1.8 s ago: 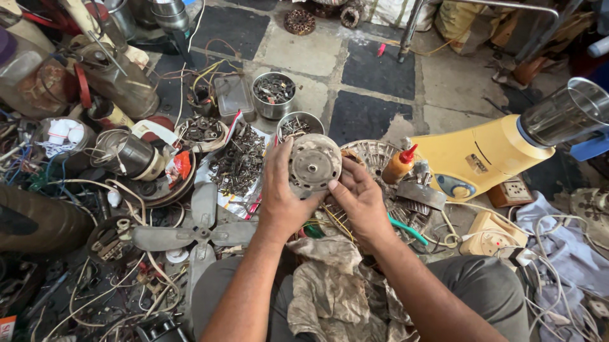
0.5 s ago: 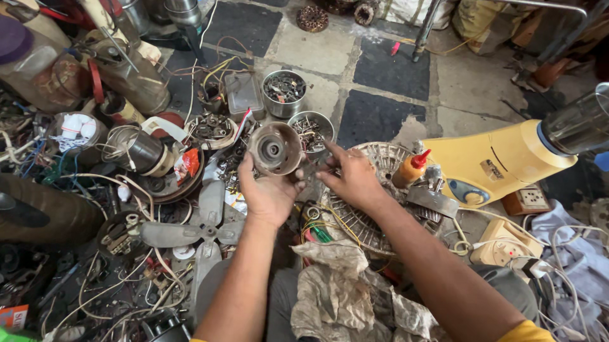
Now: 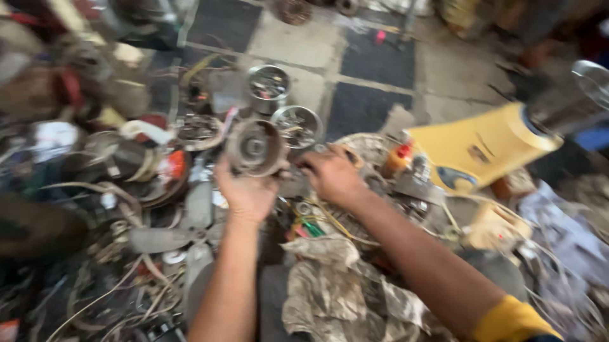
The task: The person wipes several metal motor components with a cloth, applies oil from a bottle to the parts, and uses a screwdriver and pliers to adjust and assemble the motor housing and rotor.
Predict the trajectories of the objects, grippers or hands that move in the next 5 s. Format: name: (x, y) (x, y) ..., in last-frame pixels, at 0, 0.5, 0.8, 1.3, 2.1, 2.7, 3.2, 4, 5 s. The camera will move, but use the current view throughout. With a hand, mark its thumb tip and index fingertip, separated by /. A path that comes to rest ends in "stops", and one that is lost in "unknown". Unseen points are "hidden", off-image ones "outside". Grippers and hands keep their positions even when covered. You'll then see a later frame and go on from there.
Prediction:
cup-shaped metal motor cover: (255, 147) (276, 148) (279, 147) (269, 147) (270, 146) (278, 146) (282, 149) (286, 149) (293, 154)
small thin metal scraping tool: hidden (293, 151) (290, 152) (285, 146) (288, 150) (292, 148) (290, 149) (301, 156) (312, 160)
left hand: (221, 153)/(264, 138) (257, 154)/(277, 139) (253, 157)/(277, 141) (243, 156)/(268, 137) (248, 159)/(269, 139) (254, 161)/(275, 142) (255, 161)/(281, 141) (260, 158)/(287, 144) (270, 166)/(292, 144)
right hand: (305, 174)/(299, 164) (299, 162)/(295, 152) (295, 161)/(292, 153) (299, 158)/(292, 147) (297, 167)/(290, 149) (300, 164)/(295, 148) (298, 159)/(295, 149) (304, 162)/(308, 152) (308, 160)/(311, 151)

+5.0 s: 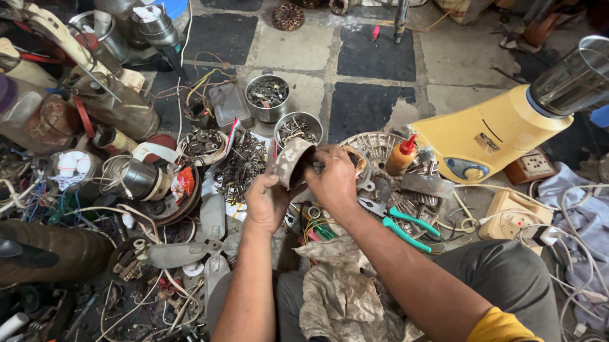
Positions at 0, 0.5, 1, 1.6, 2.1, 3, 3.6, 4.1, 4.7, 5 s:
cup-shaped metal motor cover: (294, 163) (293, 163) (295, 170) (302, 173) (303, 172) (299, 169) (296, 172) stops
left hand: (272, 177)/(292, 153) (267, 174)/(291, 152) (271, 163)/(291, 156) (281, 165)/(299, 157) (279, 165)/(299, 158) (276, 164)/(299, 157) (270, 166)/(292, 154) stops
right hand: (310, 167)/(312, 158) (307, 167)/(312, 161) (310, 171)/(313, 162) (316, 171)/(314, 160) (319, 176)/(320, 164) (312, 173)/(314, 164) (310, 172)/(312, 165) (313, 170)/(313, 163) (306, 171)/(311, 167) (308, 173)/(311, 168)

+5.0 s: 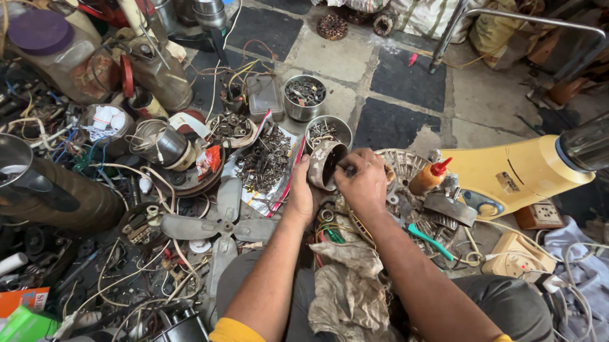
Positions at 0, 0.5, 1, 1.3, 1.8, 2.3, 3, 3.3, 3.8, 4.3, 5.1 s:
cup-shaped metal motor cover: (326, 164) (329, 166) (322, 164) (322, 163) (325, 165) (330, 162) (327, 165) (330, 166) (337, 170) (351, 180) (365, 169)
left hand: (304, 156)/(328, 152) (307, 158)/(329, 155) (298, 156)/(326, 150) (296, 155)/(325, 149) (302, 157)/(326, 152) (307, 158)/(328, 154) (304, 158)/(328, 153) (310, 160)/(330, 155) (320, 164)/(337, 157) (338, 165)/(340, 158) (347, 150)/(345, 146)
right hand: (339, 169)/(343, 165) (342, 167)/(345, 162) (344, 167)/(347, 161) (345, 167)/(346, 164) (337, 168)/(340, 162) (339, 173)/(352, 156) (348, 175)/(344, 163) (346, 174)/(345, 165) (350, 177)/(351, 169) (354, 175)/(354, 163) (381, 156)/(377, 150)

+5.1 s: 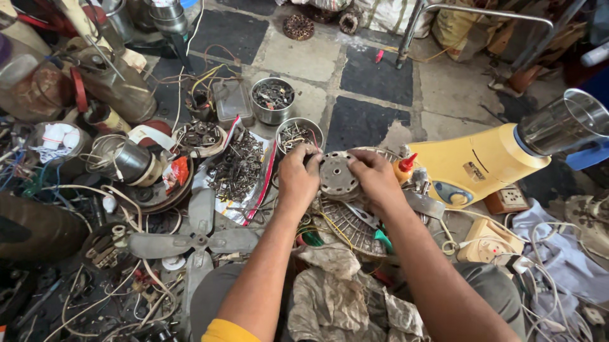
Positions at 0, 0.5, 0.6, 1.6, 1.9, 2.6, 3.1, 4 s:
copper-wound stator with metal flange: (340, 192) (340, 192) (340, 192) (340, 192) (340, 192) (340, 192) (317, 186) (272, 183)
left hand: (318, 156)/(316, 153) (308, 159)/(306, 154) (306, 158)/(307, 157) (297, 162)/(294, 158) (308, 166)/(305, 153) (284, 164)/(279, 159) (322, 180)/(323, 184) (291, 165)/(315, 150)
right hand: (351, 160)/(348, 154) (336, 147)/(327, 147) (333, 146)/(325, 148) (331, 149)/(324, 150) (342, 152)/(333, 151) (339, 198)/(332, 153) (343, 194)/(340, 146) (335, 175)/(343, 147)

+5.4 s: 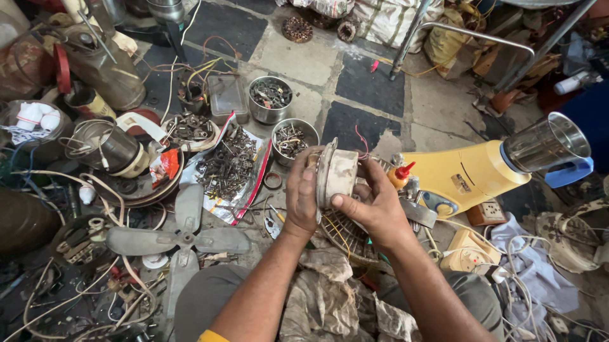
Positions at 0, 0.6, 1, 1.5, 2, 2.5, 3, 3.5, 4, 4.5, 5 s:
cup-shaped metal motor cover: (341, 177) (338, 179) (343, 184) (342, 178) (348, 174) (334, 176) (331, 173) (327, 172) (334, 174) (336, 178) (337, 180)
copper-wound stator with metal flange: (323, 178) (322, 177) (327, 181) (341, 175) (353, 173) (340, 175) (343, 172) (337, 169) (341, 169) (344, 174) (344, 174)
oil bottle with red nozzle: (398, 177) (398, 177) (398, 177) (398, 177) (398, 177) (398, 177) (398, 177) (397, 175) (409, 168) (394, 185) (384, 177)
left hand: (308, 173)/(321, 149) (307, 174)/(322, 151) (317, 176)/(323, 154) (355, 178)/(325, 139) (297, 147)/(294, 137) (306, 160)/(331, 157) (302, 157)/(318, 153) (299, 156)/(318, 151) (307, 157)/(324, 156) (310, 161)/(323, 159) (312, 161)/(324, 160)
right hand: (338, 200)/(354, 156) (339, 210)/(353, 155) (350, 214)/(351, 160) (365, 178)/(345, 173) (379, 169)/(356, 160) (364, 172)/(341, 182) (450, 201)/(460, 185) (398, 188)/(403, 166) (406, 185)/(412, 163) (384, 206)/(397, 172) (380, 197)/(383, 164)

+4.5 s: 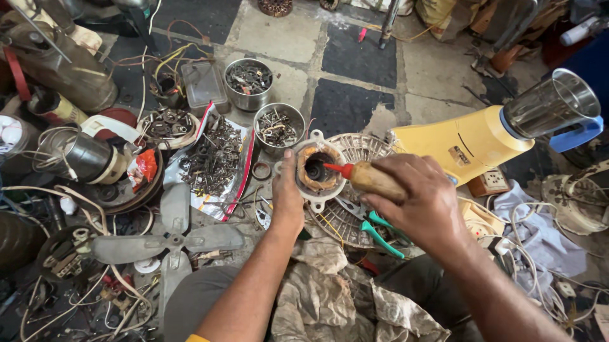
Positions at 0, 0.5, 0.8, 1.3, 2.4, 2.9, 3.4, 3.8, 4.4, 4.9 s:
oil bottle with red nozzle: (373, 179) (361, 170) (361, 170) (360, 171) (354, 170) stops
right hand: (366, 200)/(376, 162) (361, 191)/(361, 155) (361, 191)/(360, 155) (358, 192)/(360, 156) (357, 190)/(354, 155) (355, 189)/(353, 154) (354, 188)/(351, 153) (353, 186)/(351, 153) (354, 189)/(352, 157) (354, 189)/(352, 159)

